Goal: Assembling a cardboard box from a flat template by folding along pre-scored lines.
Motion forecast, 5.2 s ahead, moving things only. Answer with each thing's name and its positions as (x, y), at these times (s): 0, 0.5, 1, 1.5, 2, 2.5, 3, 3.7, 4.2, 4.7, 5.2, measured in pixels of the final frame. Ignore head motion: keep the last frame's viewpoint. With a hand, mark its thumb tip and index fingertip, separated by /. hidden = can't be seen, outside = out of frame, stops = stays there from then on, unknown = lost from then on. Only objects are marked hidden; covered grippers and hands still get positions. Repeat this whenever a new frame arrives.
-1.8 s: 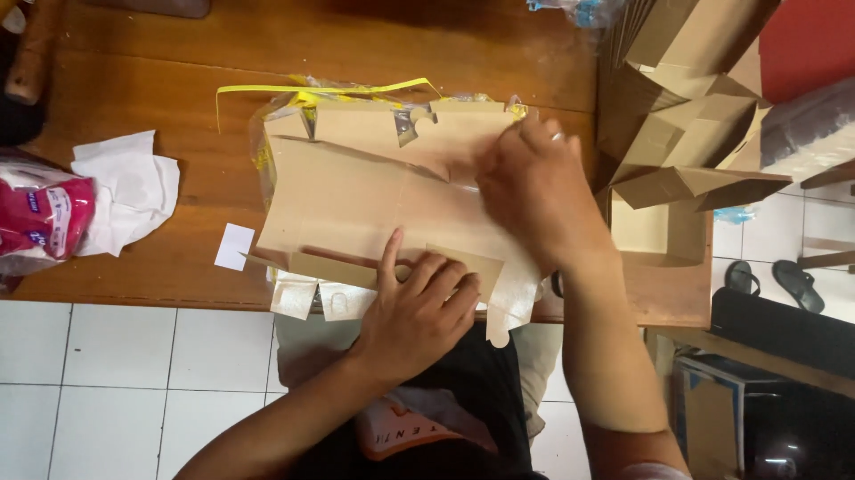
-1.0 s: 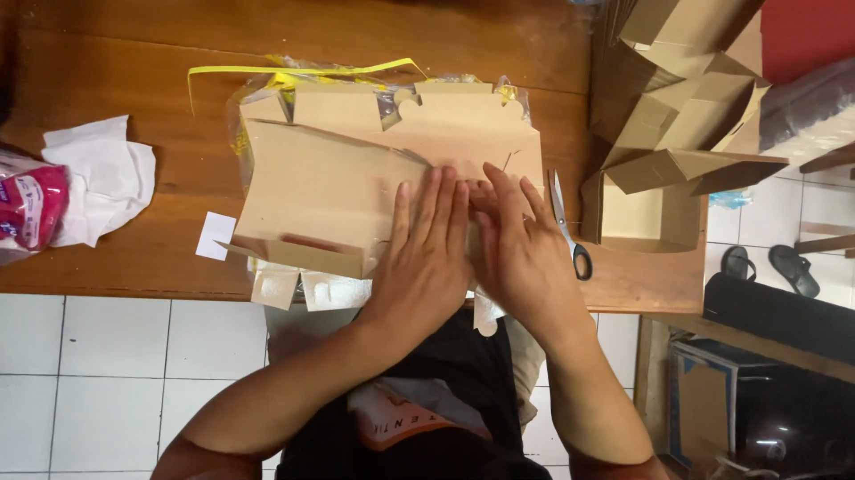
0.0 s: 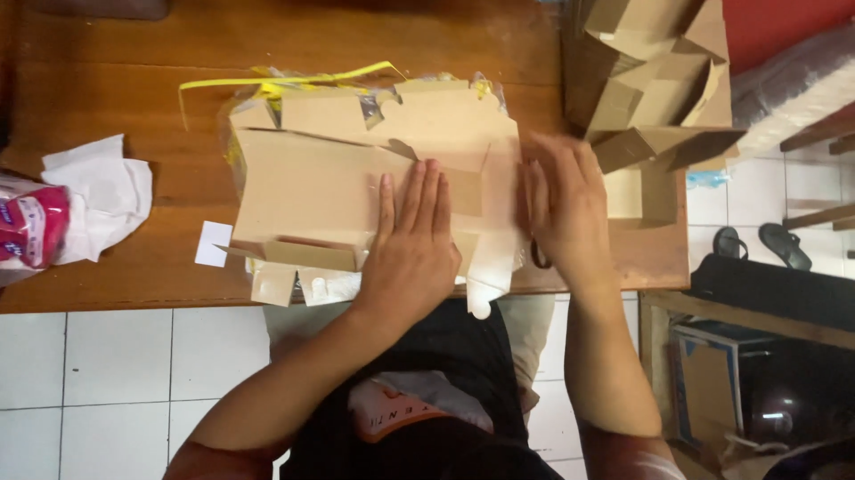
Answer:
brown cardboard box template: (371, 207) (376, 208) (375, 209) (379, 207) (377, 209) (376, 200) (380, 200) (380, 197) (378, 198) (378, 181) (365, 195)
left hand: (444, 240)/(445, 176) (443, 236)/(445, 178) (445, 238)/(445, 178) (466, 262)/(483, 227) (454, 277)/(468, 283) (452, 276)/(461, 277) (468, 292)/(469, 262) (479, 294)/(471, 263) (430, 263)/(432, 244) (429, 247)/(428, 209) (384, 267)/(387, 263)
right hand: (537, 165)/(534, 136) (504, 173)/(489, 159) (491, 191)/(490, 184) (481, 230)/(489, 175) (475, 309)/(458, 264) (467, 261)/(468, 261) (483, 260)/(489, 246) (495, 265)/(528, 228) (475, 275)/(483, 218) (454, 255)/(451, 213) (480, 187)/(491, 158)

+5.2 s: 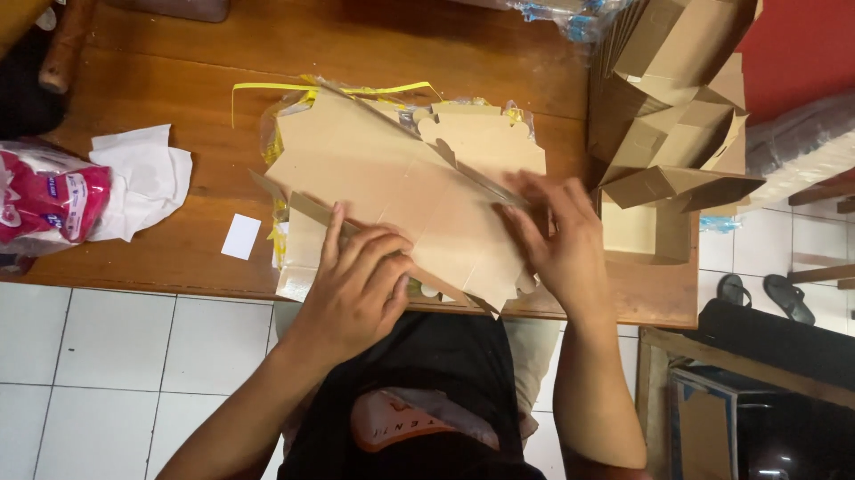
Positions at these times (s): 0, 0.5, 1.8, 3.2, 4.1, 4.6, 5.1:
brown cardboard box template: (398, 204) (423, 188) (443, 180) (448, 169) (448, 177) (449, 195) (430, 237)
left hand: (409, 275)/(412, 271) (407, 270)/(429, 256) (409, 291)/(410, 278) (448, 263)/(438, 216) (363, 263)/(350, 213) (399, 275)/(404, 240) (301, 262)/(396, 223)
right hand: (506, 208)/(520, 182) (526, 216)/(539, 193) (506, 308)/(502, 260) (479, 236)/(491, 190) (501, 273)/(499, 282) (512, 292)/(492, 271) (499, 335)/(491, 325)

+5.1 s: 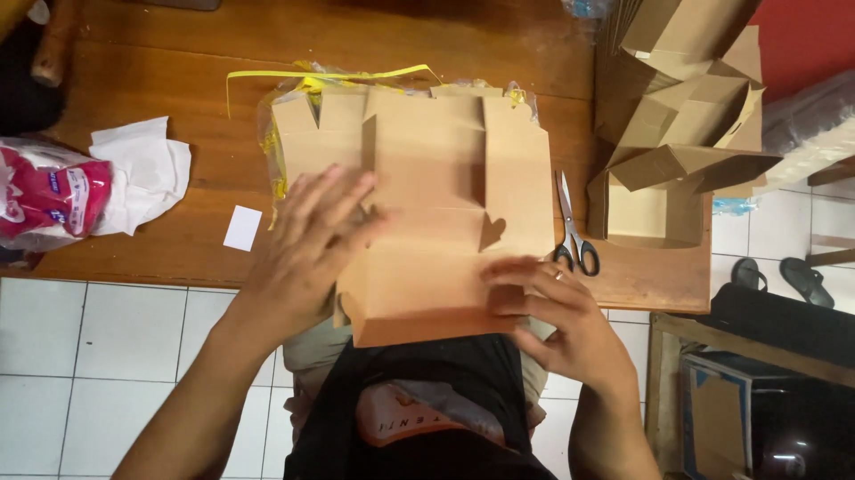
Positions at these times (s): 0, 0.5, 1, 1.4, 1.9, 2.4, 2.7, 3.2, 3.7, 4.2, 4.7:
brown cardboard box template: (427, 224) (439, 230) (444, 226) (445, 221) (451, 199) (453, 198) (450, 183) (456, 175) stops
left hand: (298, 252)/(392, 210) (346, 264)/(395, 238) (357, 257)/(387, 256) (359, 260)/(388, 264) (410, 250)/(375, 241) (419, 235)/(367, 168) (404, 240)/(348, 137) (400, 213)/(349, 122) (405, 213)/(361, 132) (401, 192)/(366, 124) (416, 195)/(378, 135)
right hand: (500, 322)/(492, 312) (550, 276)/(501, 234) (541, 292)/(499, 246) (508, 286)/(496, 256) (499, 249)/(520, 249) (507, 247)/(557, 222) (511, 245)/(544, 229) (501, 238)/(549, 186) (509, 230)/(580, 164) (500, 225)/(576, 155) (493, 215)/(552, 162)

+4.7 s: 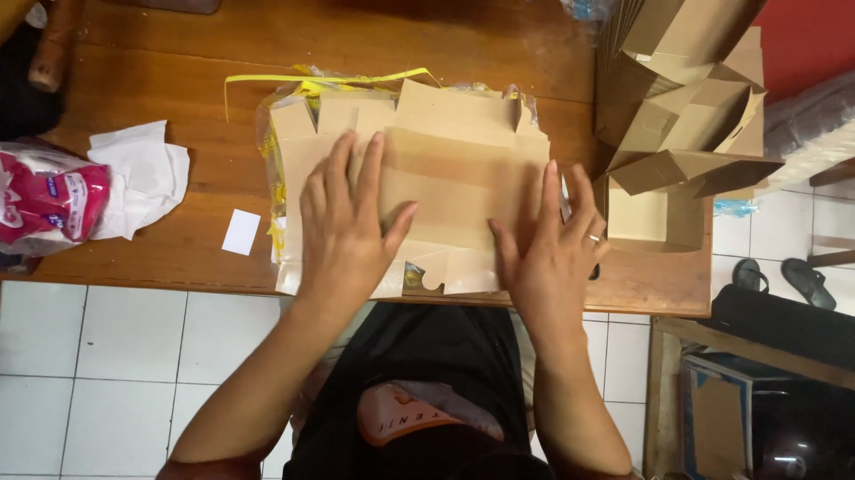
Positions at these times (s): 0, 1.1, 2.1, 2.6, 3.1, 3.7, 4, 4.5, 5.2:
brown cardboard box template: (454, 177) (450, 176) (445, 226) (460, 212) (451, 171) stops
left hand: (415, 199)/(377, 140) (363, 229)/(358, 206) (317, 233)/(387, 224) (397, 260)/(380, 230) (401, 221)/(333, 172) (423, 255)/(434, 226) (409, 237)/(410, 231) (417, 225)/(414, 226) (425, 263)/(409, 214)
right hand: (493, 219)/(552, 167) (526, 240)/(557, 246) (519, 285)/(502, 236) (503, 276)/(527, 281) (489, 229)/(554, 184) (475, 253)/(476, 228) (468, 254)/(471, 235) (469, 248)/(470, 236) (474, 236)/(478, 218)

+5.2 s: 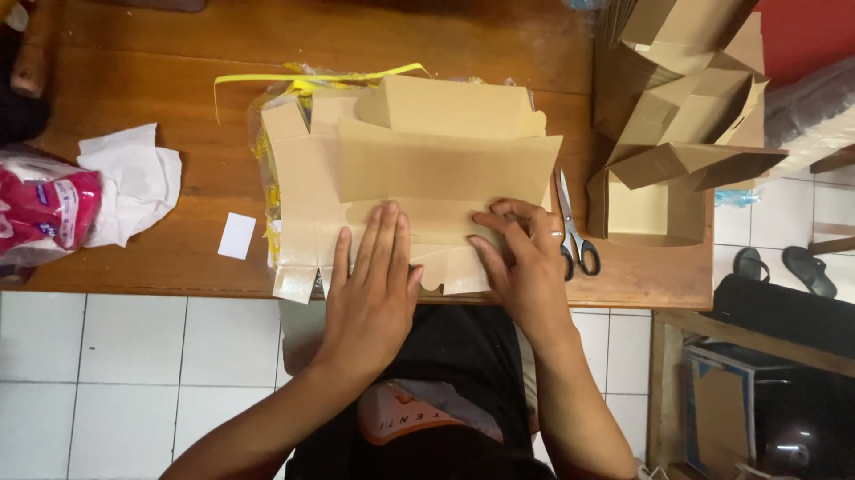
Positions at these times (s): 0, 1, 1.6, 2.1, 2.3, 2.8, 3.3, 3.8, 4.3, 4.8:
brown cardboard box template: (448, 171) (477, 176) (464, 227) (474, 234) (474, 246) (469, 265) (452, 189) (446, 234) (444, 240) (442, 243)
left hand: (423, 266)/(406, 217) (388, 239)/(351, 174) (367, 227)/(360, 182) (399, 234)/(365, 170) (406, 240)/(397, 190) (402, 218)/(417, 201) (379, 155)/(374, 118) (352, 203)/(389, 194) (405, 174)/(370, 79) (375, 139)/(404, 103)
right hand: (472, 238)/(476, 219) (543, 234)/(600, 189) (564, 245)/(558, 264) (554, 227)/(593, 185) (548, 233)/(576, 194) (528, 233)/(556, 204) (504, 158)/(521, 158) (497, 199)/(492, 185) (516, 160)/(525, 103) (500, 145)/(500, 98)

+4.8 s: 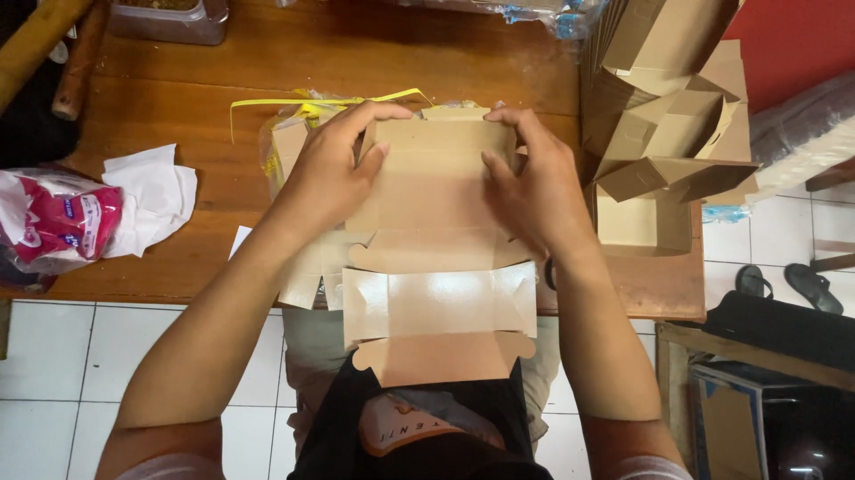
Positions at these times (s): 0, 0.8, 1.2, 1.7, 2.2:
brown cardboard box template: (440, 249) (438, 268) stops
left hand: (377, 154)/(404, 121) (381, 202)/(390, 193) (421, 206)/(422, 193) (417, 231)/(409, 185) (401, 205)/(385, 164)
right hand: (493, 159)/(490, 116) (493, 191)/(478, 186) (449, 209)/(448, 189) (453, 209)/(454, 175) (458, 224)/(459, 177)

